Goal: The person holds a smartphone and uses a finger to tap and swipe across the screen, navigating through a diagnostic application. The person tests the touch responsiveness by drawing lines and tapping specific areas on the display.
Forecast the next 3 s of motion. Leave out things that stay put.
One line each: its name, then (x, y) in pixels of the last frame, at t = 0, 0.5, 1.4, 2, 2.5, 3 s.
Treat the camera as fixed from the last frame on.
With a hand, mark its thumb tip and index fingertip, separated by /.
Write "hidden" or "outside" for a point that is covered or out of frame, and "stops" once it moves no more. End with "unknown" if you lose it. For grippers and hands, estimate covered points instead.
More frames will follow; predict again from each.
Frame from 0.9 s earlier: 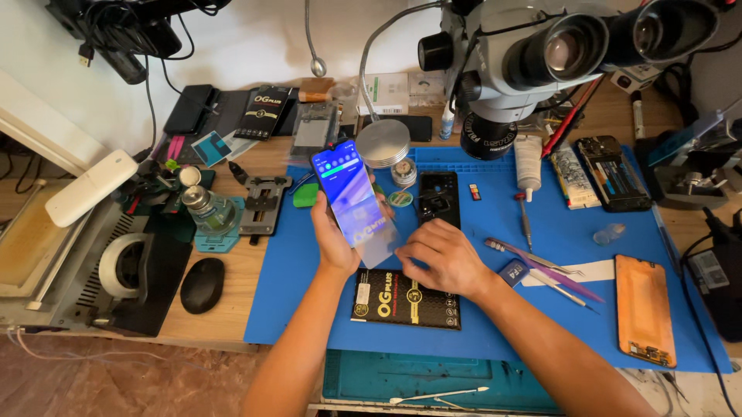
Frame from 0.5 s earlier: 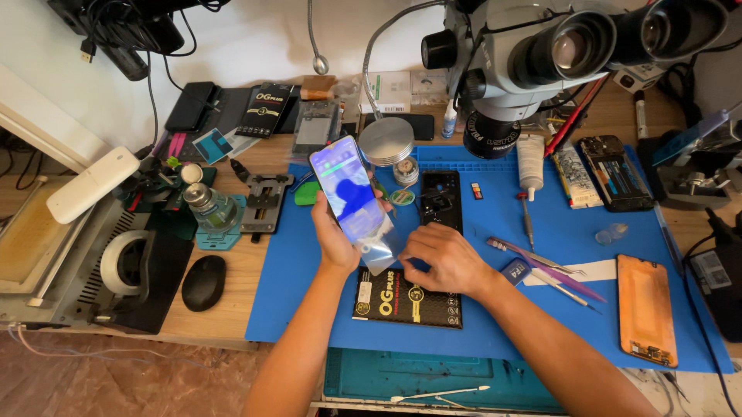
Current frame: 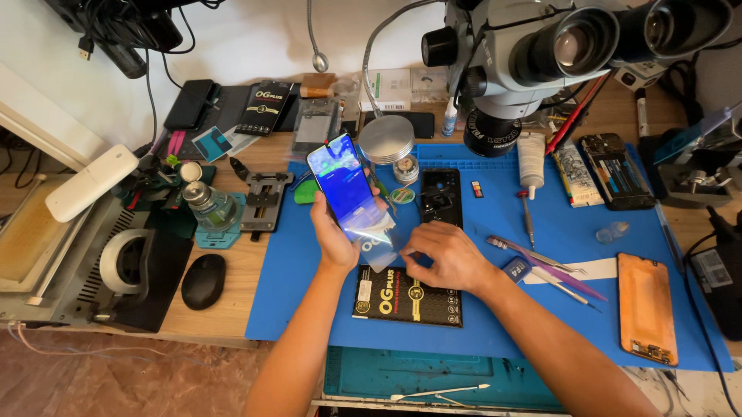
smartphone with lit screen: (344, 186) (347, 186) (359, 193) (351, 189) stops
clear plastic screen film: (373, 240) (380, 222) (384, 218) (380, 223) (375, 238) (377, 241)
left hand: (318, 197)/(364, 182) (323, 198)/(360, 180) (336, 198)/(369, 178) (326, 199)/(358, 178) (323, 200)/(367, 182) (321, 202)/(366, 188)
right hand: (401, 262)/(408, 263) (411, 247)/(408, 244) (412, 243)/(411, 237) (410, 246)/(409, 239) (408, 257)/(407, 255) (407, 266)/(409, 259)

